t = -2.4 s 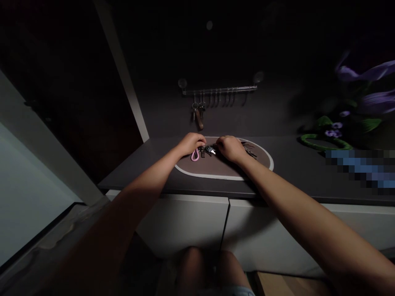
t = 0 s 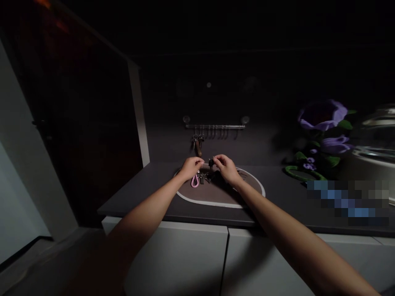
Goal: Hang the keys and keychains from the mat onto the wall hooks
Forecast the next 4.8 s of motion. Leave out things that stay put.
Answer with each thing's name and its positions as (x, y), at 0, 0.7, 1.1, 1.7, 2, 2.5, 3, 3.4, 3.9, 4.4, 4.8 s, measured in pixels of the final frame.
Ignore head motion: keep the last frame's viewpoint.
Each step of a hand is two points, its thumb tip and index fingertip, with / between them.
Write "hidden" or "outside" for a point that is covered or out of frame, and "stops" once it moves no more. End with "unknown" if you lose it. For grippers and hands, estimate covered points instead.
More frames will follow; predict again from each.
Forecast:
small black-headed key bunch: (211, 164) (210, 141) stops
left hand: (202, 163)/(205, 164) (201, 164)/(203, 166) (201, 164)/(202, 165) (201, 164)/(202, 165) (201, 164)/(203, 165) (202, 166)/(204, 166) (207, 172)/(209, 171) (207, 174)/(208, 177) (207, 172)/(205, 176) (209, 172)/(207, 176) (209, 170)/(209, 172)
right hand: (213, 158)/(213, 160) (212, 134)/(211, 136) (211, 134)/(209, 135) (209, 137)/(208, 138) (208, 138)/(208, 139) (208, 143)/(209, 143) (216, 165)/(214, 165) (218, 170)/(214, 169) stops

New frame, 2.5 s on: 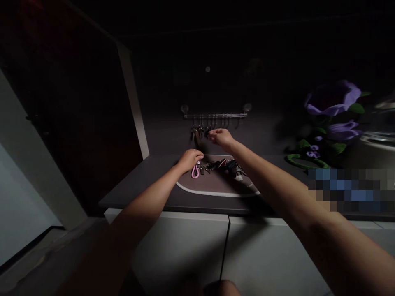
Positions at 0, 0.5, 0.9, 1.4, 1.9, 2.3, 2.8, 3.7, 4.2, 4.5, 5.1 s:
key bunch with metal ring and long key: (206, 168) (206, 168) (206, 168) (209, 167) (209, 167) (209, 167) (209, 166) (210, 160) (210, 158) (211, 157) (215, 155)
left hand: (203, 156)/(205, 157) (208, 162)/(210, 162) (208, 165)/(208, 167) (207, 163)/(206, 167) (210, 163)/(208, 166) (209, 160)/(209, 163) (209, 158)/(209, 161) (208, 149)/(209, 151) (209, 147)/(209, 149) stops
right hand: (209, 133)/(209, 133) (217, 156)/(215, 155) (219, 161)/(215, 160) (220, 160)/(215, 160) (219, 160)/(215, 160) (219, 160)/(215, 160) (219, 160)/(215, 159) (215, 158)/(212, 156) (213, 157)/(210, 156) (214, 156)/(212, 155) (218, 150)/(217, 149)

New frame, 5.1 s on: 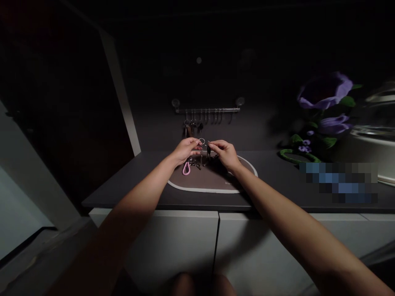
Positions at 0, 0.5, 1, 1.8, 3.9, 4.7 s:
key bunch with metal ring and long key: (206, 150) (210, 149) (211, 149) (215, 128) (209, 132) (209, 132)
left hand: (201, 140)/(201, 143) (205, 145)/(204, 147) (208, 148)/(206, 150) (203, 152)/(205, 153) (196, 159)/(198, 157) (195, 160)/(196, 160)
right hand: (209, 144)/(208, 144) (213, 142)/(211, 142) (213, 141)/(212, 142) (217, 120)/(217, 125) (206, 142)/(206, 139) (204, 156)/(201, 156)

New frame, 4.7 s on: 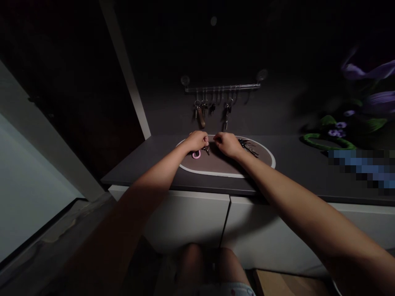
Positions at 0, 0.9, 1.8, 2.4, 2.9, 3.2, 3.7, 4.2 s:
small silver key bunch: (206, 150) (210, 135) (217, 132) (221, 109) (217, 103) (217, 104) (219, 107) (217, 109)
left hand: (207, 144)/(207, 144) (212, 130)/(209, 130) (214, 123)/(211, 124) (208, 129)/(208, 131) (203, 129)/(203, 131) stops
right hand: (217, 140)/(213, 140) (213, 132)/(212, 133) (219, 126)/(218, 128) (225, 102)/(224, 105) (222, 98)/(219, 100) (223, 100)/(220, 102) (224, 103)/(222, 104) (222, 103)/(221, 104)

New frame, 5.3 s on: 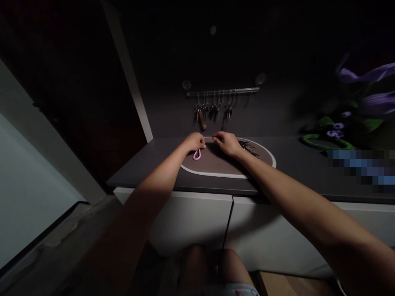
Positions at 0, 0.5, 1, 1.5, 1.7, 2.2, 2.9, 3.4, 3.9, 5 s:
pink loop keychain with keys: (197, 154) (197, 152) (198, 149) (205, 144) (207, 144) (210, 143) (218, 129) (222, 113) (223, 114) (221, 117)
left hand: (204, 147)/(204, 147) (203, 143)/(204, 145) (208, 135)/(208, 136) (208, 129)/(209, 129) (208, 128)/(208, 128) (209, 128)/(210, 127) (211, 131)/(212, 130) (211, 129)/(212, 131) (211, 128)/(212, 131) (210, 132)/(211, 132)
right hand: (214, 139)/(211, 138) (213, 144)/(210, 143) (211, 141)/(208, 138) (212, 133)/(209, 131) (211, 131)/(210, 131) (215, 128)/(215, 130) (227, 115)/(228, 119) (229, 98)/(229, 100) (229, 100)/(227, 100) (227, 108)/(228, 108)

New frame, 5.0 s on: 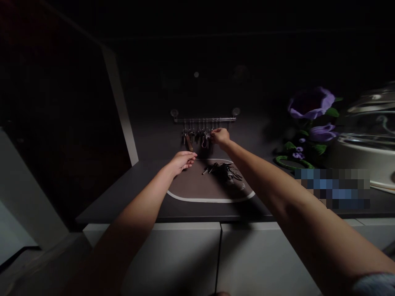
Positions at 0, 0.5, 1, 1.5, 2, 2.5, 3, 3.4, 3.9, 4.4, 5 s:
dark leather strap keychain with keys: (215, 169) (215, 169) (215, 169) (215, 169) (215, 169) (219, 168) (213, 159) (211, 151) (211, 148) (213, 150) (219, 155)
left hand: (195, 155)/(197, 155) (200, 158)/(200, 158) (211, 156)/(211, 154) (219, 165)/(220, 164) (228, 174)/(223, 174) (223, 176)/(218, 178) (211, 153)/(208, 163) (202, 147)/(204, 152) (204, 143)/(206, 147) (202, 143)/(203, 147) (208, 157)/(211, 159)
right hand: (210, 133)/(211, 133) (213, 133)/(214, 131) (223, 140)/(224, 139) (230, 151)/(228, 150) (230, 155)/(227, 155) (231, 155)/(228, 156) (230, 155)/(228, 155) (226, 156)/(224, 156) (221, 160)/(218, 156) (225, 156)/(226, 156) (237, 147)/(236, 149)

